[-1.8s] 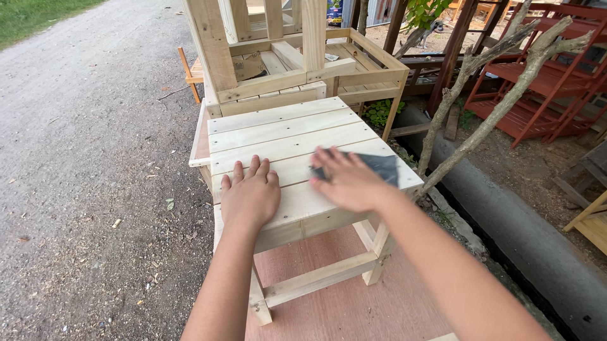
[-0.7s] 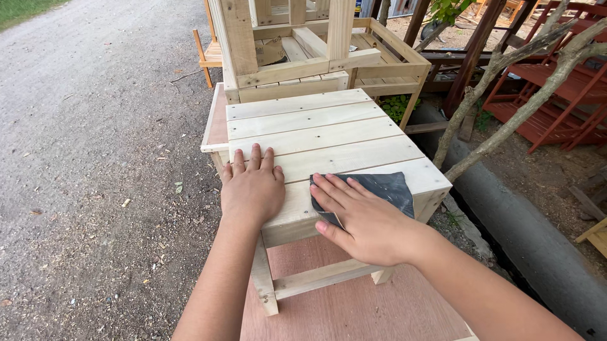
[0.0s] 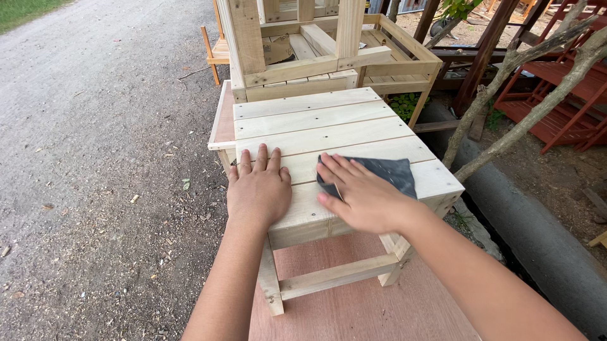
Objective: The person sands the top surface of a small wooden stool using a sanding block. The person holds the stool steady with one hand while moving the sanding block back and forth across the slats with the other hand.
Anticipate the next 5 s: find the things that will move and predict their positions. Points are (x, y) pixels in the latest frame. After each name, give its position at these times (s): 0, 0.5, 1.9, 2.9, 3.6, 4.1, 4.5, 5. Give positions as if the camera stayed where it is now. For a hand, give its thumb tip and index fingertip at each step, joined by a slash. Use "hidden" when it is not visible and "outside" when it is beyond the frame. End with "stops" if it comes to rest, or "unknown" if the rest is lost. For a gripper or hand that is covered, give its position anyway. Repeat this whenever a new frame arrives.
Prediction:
dark gray folded sandpaper: (367, 179) (380, 202) (368, 164) (381, 178) (415, 164) (371, 138) (328, 132) (274, 182)
left hand: (282, 167)/(274, 147) (283, 169)/(275, 147) (283, 166)/(276, 145) (281, 165)/(275, 143) (281, 166)/(275, 146) (340, 154)/(305, 90) (299, 135)/(264, 83) (294, 182)/(314, 151)
right hand: (321, 195)/(321, 163) (336, 228)/(332, 188) (318, 170)/(324, 142) (329, 183)/(336, 156) (365, 163)/(369, 142) (403, 128)/(371, 118) (366, 148)/(360, 137) (347, 179)/(337, 156)

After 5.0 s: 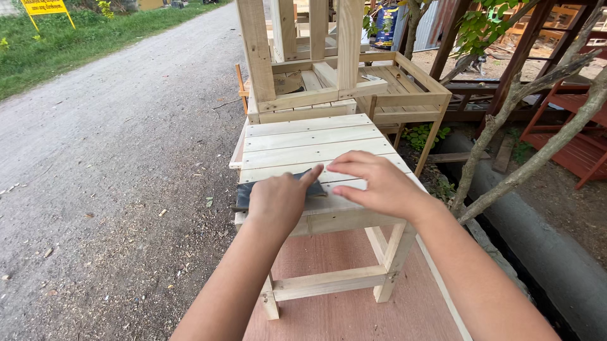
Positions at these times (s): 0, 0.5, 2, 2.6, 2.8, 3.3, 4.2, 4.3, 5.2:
dark gray folded sandpaper: (277, 192) (272, 183) (264, 216) (270, 212) (266, 203) (248, 220) (243, 175) (246, 173) (238, 215)
left hand: (293, 194)/(314, 167) (317, 186)/(305, 166) (308, 223)/(301, 200) (314, 217)/(310, 194) (309, 208)/(305, 189) (293, 222)/(289, 201) (266, 171)/(258, 164) (264, 171)/(254, 163) (273, 223)/(250, 202)
right hand: (339, 191)/(330, 170) (345, 176)/(342, 167) (342, 179)/(339, 165) (338, 181)/(341, 160) (336, 184)/(339, 163) (338, 182)/(341, 161) (309, 188)/(317, 164) stops

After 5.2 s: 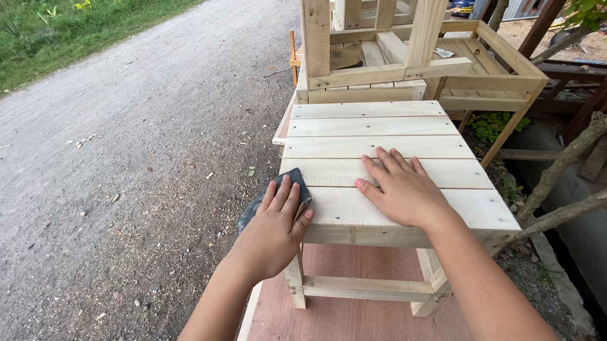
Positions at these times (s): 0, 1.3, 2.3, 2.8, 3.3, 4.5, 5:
dark gray folded sandpaper: (275, 200) (264, 201) (284, 156) (275, 173) (275, 199) (284, 161) (281, 159)
left hand: (310, 214)/(290, 186) (307, 204)/(290, 178) (306, 157)/(298, 142) (306, 174)/(289, 155) (298, 211)/(280, 188) (299, 162)/(275, 149) (293, 155)/(274, 148)

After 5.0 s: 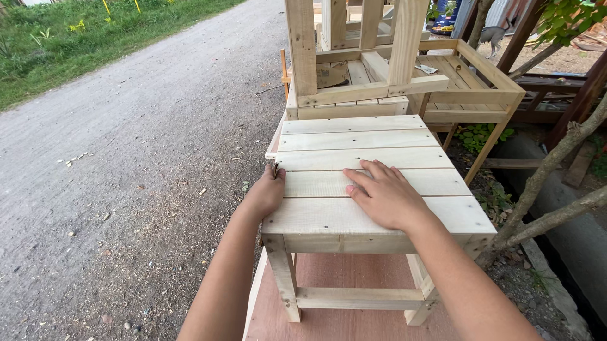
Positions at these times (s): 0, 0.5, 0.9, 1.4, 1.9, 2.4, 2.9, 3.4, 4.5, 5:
dark gray folded sandpaper: (273, 173) (275, 180) (273, 199) (276, 174) (275, 174) (272, 198) (258, 235) (271, 206) (287, 177) (295, 193)
left hand: (285, 169)/(266, 163) (288, 179)/(269, 169) (283, 203)/(265, 188) (287, 173)/(268, 163) (286, 171)/(265, 163) (286, 200)/(262, 184) (307, 233)/(290, 204) (320, 210)/(306, 183) (332, 175)/(320, 155) (341, 198)/(333, 174)
right hand: (348, 186)/(346, 170) (350, 188)/(347, 170) (350, 188)/(349, 171) (349, 187)/(347, 169) (347, 186)/(345, 170) (346, 188)/(346, 171) (346, 188)/(345, 170) (350, 185)/(347, 170) (359, 177)/(358, 166) (353, 194)/(351, 170)

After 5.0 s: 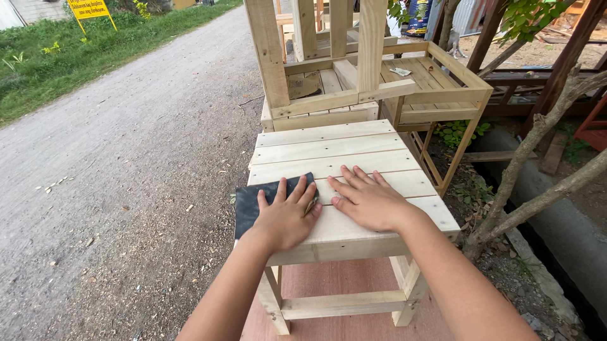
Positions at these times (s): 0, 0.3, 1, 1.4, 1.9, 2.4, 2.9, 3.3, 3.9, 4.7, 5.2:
dark gray folded sandpaper: (275, 204) (276, 219) (282, 230) (289, 185) (293, 207) (289, 234) (288, 232) (295, 184) (298, 183) (264, 215) (256, 185)
left hand: (320, 206)/(312, 182) (325, 228)/(316, 197) (329, 244)/(322, 210) (333, 183)/(325, 164) (337, 210)/(333, 187) (333, 247)/(331, 219) (335, 249)/(330, 215) (339, 184)/(332, 165) (340, 182)/(335, 165) (308, 220)/(303, 194) (296, 184)/(289, 167)
right hand: (333, 200)/(330, 177) (337, 194)/(334, 175) (346, 188)/(346, 172) (345, 190)/(345, 171) (345, 191)/(345, 174) (351, 192)/(348, 175) (359, 191)/(354, 174) (356, 192)/(350, 174) (358, 192)/(352, 174) (359, 193)/(353, 175) (345, 192)/(349, 176)

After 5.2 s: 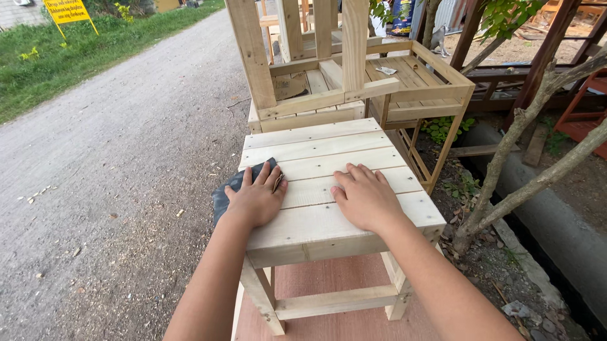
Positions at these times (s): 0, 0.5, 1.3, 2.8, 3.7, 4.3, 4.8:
dark gray folded sandpaper: (247, 187) (246, 189) (249, 184) (245, 216) (246, 200) (233, 220) (241, 224)
left hand: (286, 184)/(278, 167) (279, 188)/(274, 172) (275, 183)/(265, 168) (268, 226)/(261, 205) (270, 205)/(260, 189) (269, 220)/(259, 200) (266, 239)/(254, 213)

